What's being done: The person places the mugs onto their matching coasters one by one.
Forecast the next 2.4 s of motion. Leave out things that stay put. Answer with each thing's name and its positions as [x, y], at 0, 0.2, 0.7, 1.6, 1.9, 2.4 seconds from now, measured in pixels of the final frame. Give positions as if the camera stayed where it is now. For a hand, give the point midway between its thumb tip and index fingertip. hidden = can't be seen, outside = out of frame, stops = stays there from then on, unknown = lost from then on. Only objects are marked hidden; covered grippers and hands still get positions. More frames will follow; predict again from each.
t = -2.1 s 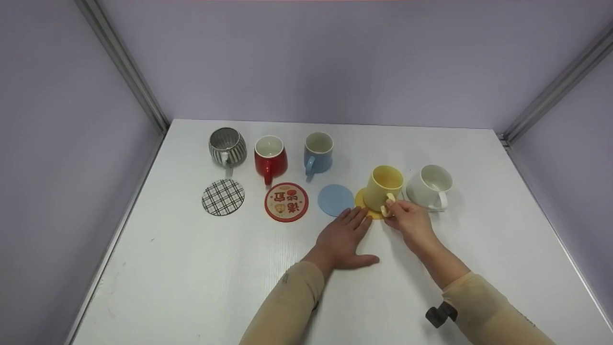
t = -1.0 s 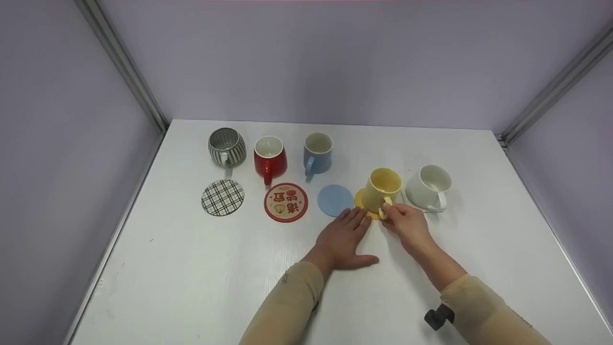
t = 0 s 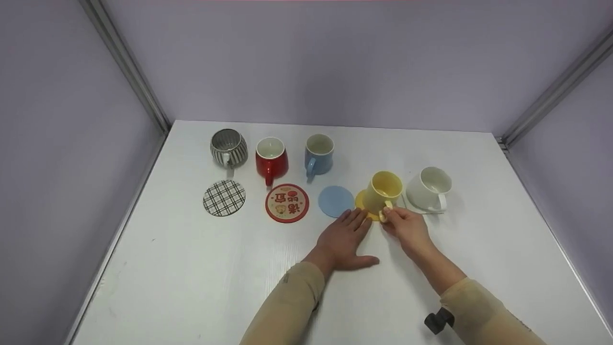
right hand: [383, 211] [383, 211] [382, 212] [383, 210] [396, 206] [369, 223]

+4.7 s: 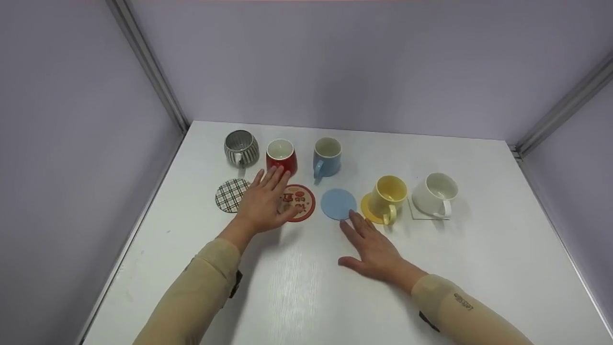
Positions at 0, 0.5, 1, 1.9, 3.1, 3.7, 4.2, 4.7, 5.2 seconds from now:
left hand: [293, 190] [308, 181] [318, 169] [318, 166] [321, 167] [321, 168] [321, 171] [321, 173] [323, 182]

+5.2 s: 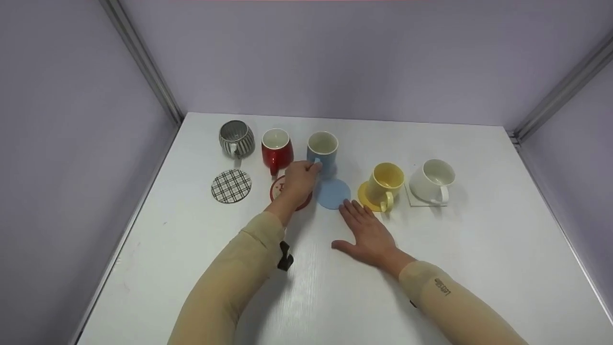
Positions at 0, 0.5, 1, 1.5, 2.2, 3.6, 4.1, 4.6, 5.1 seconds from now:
light blue mug: [322, 151] [328, 155] [328, 157] [326, 161] [330, 165] [332, 173] stops
left hand: [319, 170] [326, 173] [328, 177] [326, 181] [328, 186] [331, 195] stops

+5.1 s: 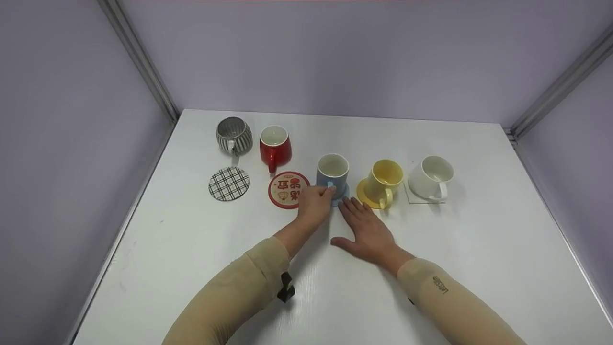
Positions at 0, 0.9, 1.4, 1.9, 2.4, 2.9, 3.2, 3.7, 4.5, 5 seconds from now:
left hand: [331, 196] [332, 197] [333, 198] [334, 200] [334, 201] [335, 201] [335, 201] [334, 201] [313, 181] [273, 166]

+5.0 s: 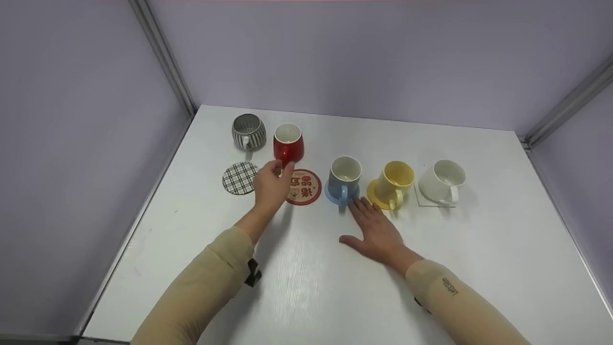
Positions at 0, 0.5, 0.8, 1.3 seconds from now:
left hand: [286, 162] [274, 157] [271, 156] [264, 157]
right hand: [343, 220] [348, 226] [343, 248] [301, 243]

